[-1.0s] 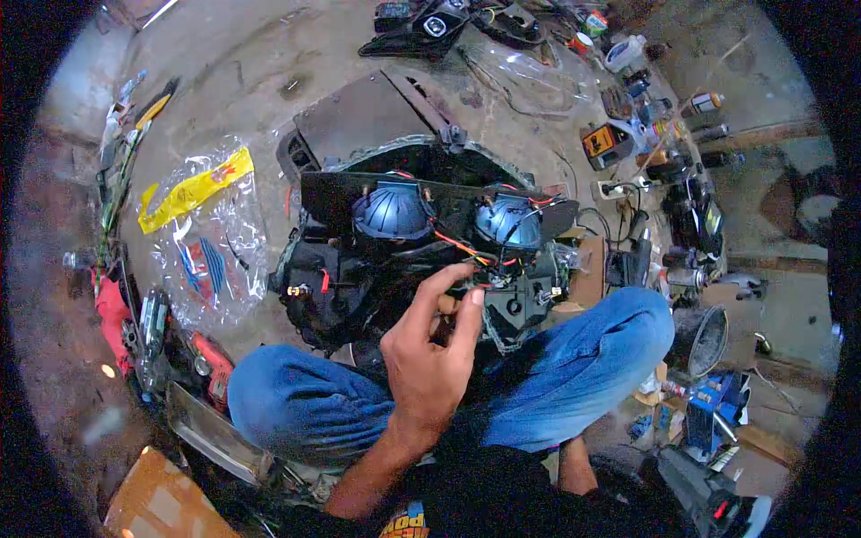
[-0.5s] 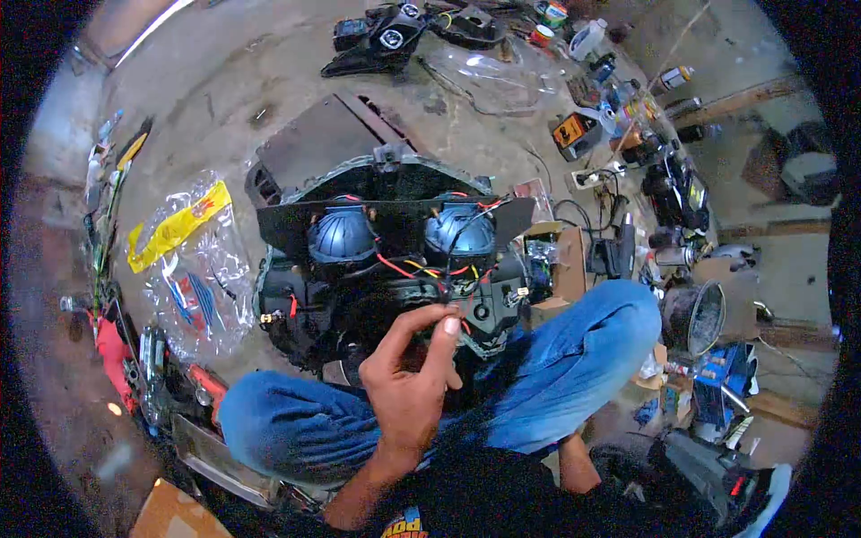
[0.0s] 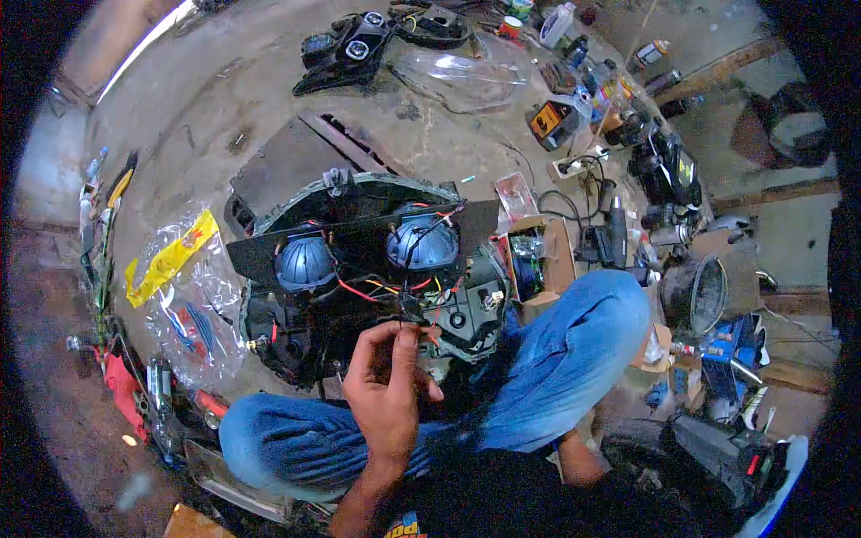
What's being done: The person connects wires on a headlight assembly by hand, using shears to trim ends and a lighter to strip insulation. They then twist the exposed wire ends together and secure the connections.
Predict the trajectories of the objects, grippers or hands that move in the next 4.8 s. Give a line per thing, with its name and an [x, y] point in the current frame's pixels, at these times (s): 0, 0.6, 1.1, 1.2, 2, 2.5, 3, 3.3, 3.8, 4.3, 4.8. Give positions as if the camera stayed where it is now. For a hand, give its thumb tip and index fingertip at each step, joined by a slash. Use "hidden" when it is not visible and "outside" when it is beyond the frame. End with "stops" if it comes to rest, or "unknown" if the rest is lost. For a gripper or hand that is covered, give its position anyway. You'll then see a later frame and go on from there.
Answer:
green and yellow lighter: hidden hidden [561, 321] [546, 331] [531, 337] [603, 296] [524, 311] [531, 294] [536, 295] [533, 305] [497, 333]
red, yellow and black headlight wires: [408, 305] [396, 312] [406, 301] [407, 298] [421, 312] [431, 305] [436, 306] [437, 301] [439, 301] [432, 305] [407, 305]
left hand: [411, 333]/[409, 326] [401, 358]/[376, 336] [395, 344]/[419, 312] [400, 332]/[420, 298] [433, 353]/[449, 333] [463, 343]/[460, 336] [464, 342]/[450, 333] [455, 355]/[429, 348] [392, 292]/[389, 257] [380, 246]/[378, 238] [371, 322]/[375, 315]
right hand: [535, 358]/[533, 360] [527, 364]/[528, 369] [533, 372]/[538, 366] [521, 346]/[522, 346] [518, 329]/[520, 331] [557, 303]/[554, 284] [482, 320]/[473, 306] [483, 314]/[479, 298] [486, 313]/[485, 299] [483, 322]/[481, 307] [472, 325]/[452, 320]

